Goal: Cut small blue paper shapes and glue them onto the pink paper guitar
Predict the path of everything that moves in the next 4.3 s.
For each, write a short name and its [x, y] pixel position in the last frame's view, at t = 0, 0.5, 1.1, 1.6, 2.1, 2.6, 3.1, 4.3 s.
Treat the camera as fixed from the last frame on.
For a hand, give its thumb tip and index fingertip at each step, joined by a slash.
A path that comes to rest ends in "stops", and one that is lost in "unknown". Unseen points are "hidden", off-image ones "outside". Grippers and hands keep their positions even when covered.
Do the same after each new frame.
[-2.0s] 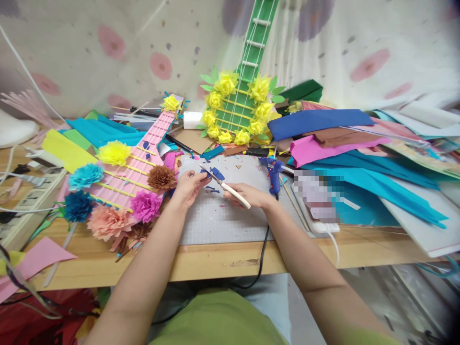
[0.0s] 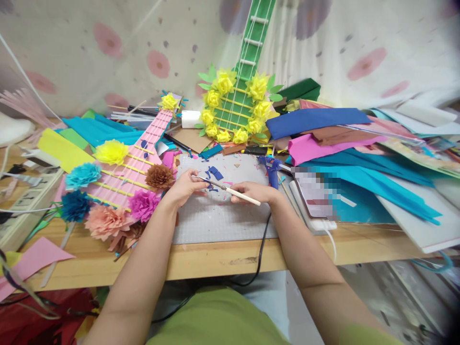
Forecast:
white-handled scissors: [228, 190] [229, 191] [231, 167] [230, 167] [230, 169] [230, 170] [234, 167] [225, 181]
small blue paper piece: [201, 179] [203, 184] [212, 184] [216, 183] [218, 185] [218, 184] [218, 183] [208, 174]
left hand: [211, 185]/[198, 175] [211, 189]/[200, 178] [215, 184]/[200, 174] [216, 179]/[206, 175] [215, 184]/[212, 174] [220, 186]/[211, 175] [220, 185]/[209, 177] [209, 172]/[195, 169]
right hand: [228, 202]/[233, 202] [229, 203]/[234, 204] [221, 187]/[228, 184] [216, 185]/[225, 181] [222, 187]/[224, 183] [222, 185]/[224, 185] [217, 184]/[227, 178] [222, 197]/[229, 187]

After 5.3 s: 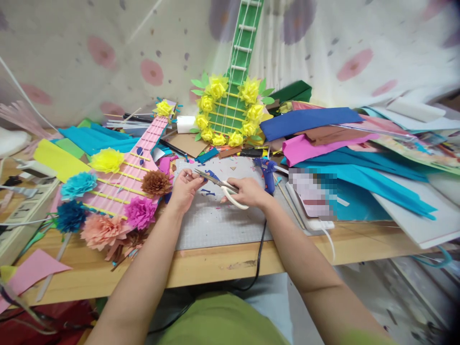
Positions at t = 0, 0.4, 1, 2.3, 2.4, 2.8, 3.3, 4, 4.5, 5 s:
white-handled scissors: [223, 186] [225, 186] [225, 186] [215, 180] [224, 177] [236, 169] [230, 170] stops
small blue paper piece: [204, 180] [206, 182] [205, 181] [202, 178] [206, 178] [217, 182] [217, 187] [138, 156] [140, 161] [144, 160]
left hand: [205, 178]/[191, 174] [207, 180]/[192, 175] [207, 182]/[192, 176] [202, 174]/[199, 175] [205, 176]/[200, 178] [217, 181]/[204, 183] [221, 186]/[206, 182] [140, 155]/[126, 145] [139, 161]/[132, 151] [146, 163]/[138, 153]
right hand: [222, 198]/[229, 194] [225, 199]/[231, 192] [226, 198]/[231, 194] [210, 192]/[219, 187] [214, 183]/[222, 182] [216, 182]/[228, 177] [218, 188]/[226, 182] stops

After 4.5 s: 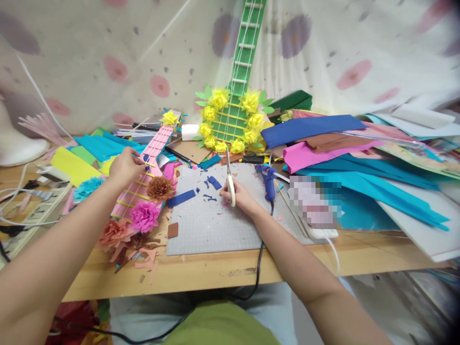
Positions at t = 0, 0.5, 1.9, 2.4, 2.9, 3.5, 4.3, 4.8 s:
white-handled scissors: [229, 176] [229, 177] [229, 177] [229, 177] [239, 174] [239, 173] [232, 180] [224, 190]
small blue paper piece: [146, 167] [150, 166] [141, 157] stops
small blue paper piece: [214, 183] [214, 183] [214, 183] [214, 183] [217, 183] [212, 180] [212, 181] [207, 177]
left hand: [146, 167]/[139, 157] [151, 169]/[144, 159] [141, 158]/[131, 147] [136, 152]/[130, 148] [214, 182]/[215, 178] [213, 182]/[211, 176] [215, 182]/[202, 181] [206, 179]/[197, 179]
right hand: [219, 193]/[226, 189] [219, 194]/[226, 190] [219, 194]/[226, 189] [220, 194]/[226, 190] [228, 186]/[234, 182] [226, 185]/[232, 182] [221, 189]/[230, 187] [219, 199]/[230, 207]

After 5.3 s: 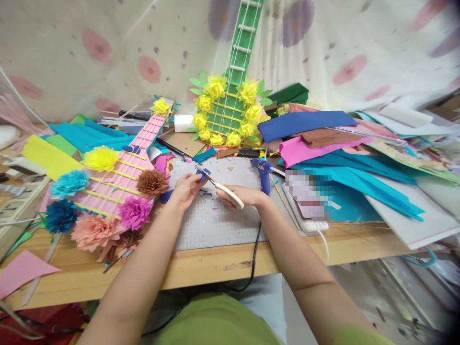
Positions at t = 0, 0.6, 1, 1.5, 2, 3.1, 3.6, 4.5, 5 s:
white-handled scissors: [217, 185] [218, 188] [220, 189] [219, 187] [221, 189] [223, 193] [228, 174] [231, 167] [230, 167]
small blue paper piece: [202, 175] [202, 180] [203, 181] [203, 179] [204, 181] [202, 186] [211, 184] stops
left hand: [202, 176]/[195, 179] [201, 178]/[197, 180] [202, 181]/[198, 180] [203, 176]/[192, 175] [204, 178]/[191, 175] [203, 185]/[192, 177] [210, 182]/[196, 176] [217, 183]/[204, 179] [214, 182]/[200, 179]
right hand: [214, 193]/[226, 201] [213, 199]/[222, 201] [217, 200]/[226, 202] [218, 197]/[227, 202] [218, 199]/[229, 203] [220, 203]/[231, 205] [218, 178]/[221, 188] [215, 177]/[224, 176] [213, 181]/[222, 177]

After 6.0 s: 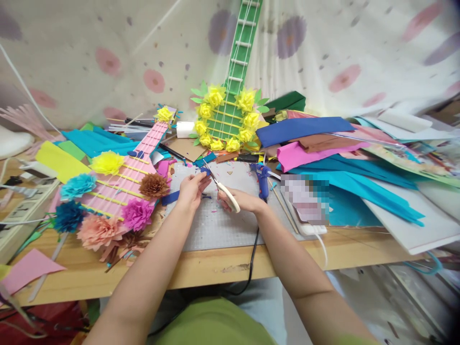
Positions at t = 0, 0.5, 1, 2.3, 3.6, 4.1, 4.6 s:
white-handled scissors: [218, 184] [219, 185] [221, 189] [222, 190] [226, 185] [229, 174] [228, 175]
small blue paper piece: [206, 172] [206, 172] [204, 175] [204, 179] [201, 186] [211, 188] [210, 191]
left hand: [206, 173]/[201, 174] [205, 174]/[202, 174] [203, 176]/[194, 174] [204, 180]/[191, 176] [204, 187]/[189, 177] [214, 188]/[198, 182] [213, 190]/[199, 184]
right hand: [216, 193]/[222, 201] [219, 193]/[225, 200] [221, 199]/[229, 203] [223, 200]/[228, 203] [226, 195]/[232, 198] [212, 191]/[220, 185] [212, 192]/[220, 186]

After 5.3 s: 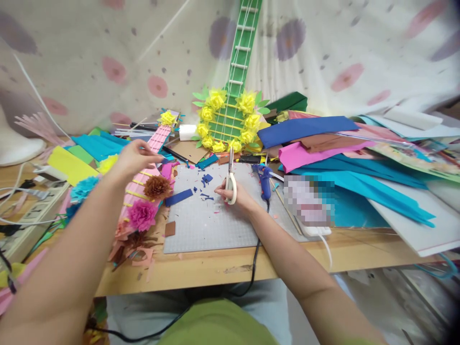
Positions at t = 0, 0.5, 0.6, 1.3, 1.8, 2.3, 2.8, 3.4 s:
white-handled scissors: [231, 175] [229, 177] [230, 176] [229, 177] [236, 172] [236, 173] [240, 172] [232, 175]
small blue paper piece: [162, 173] [133, 162] stops
blue paper scrap: [207, 178] [207, 178] [207, 178] [207, 178] [207, 178] [208, 179] [218, 182] [214, 189]
left hand: [164, 160]/[152, 153] [134, 161]/[123, 154] [134, 161]/[124, 155] [151, 153]/[149, 146] [208, 174]/[217, 171] [206, 174]/[214, 171] [223, 186]/[214, 178] [219, 192]/[209, 183]
right hand: [216, 192]/[222, 188] [215, 193]/[221, 190] [215, 193]/[221, 190] [215, 193]/[221, 190] [222, 183]/[229, 184] [221, 184]/[228, 184] [222, 184]/[230, 181] [216, 190]/[225, 184]

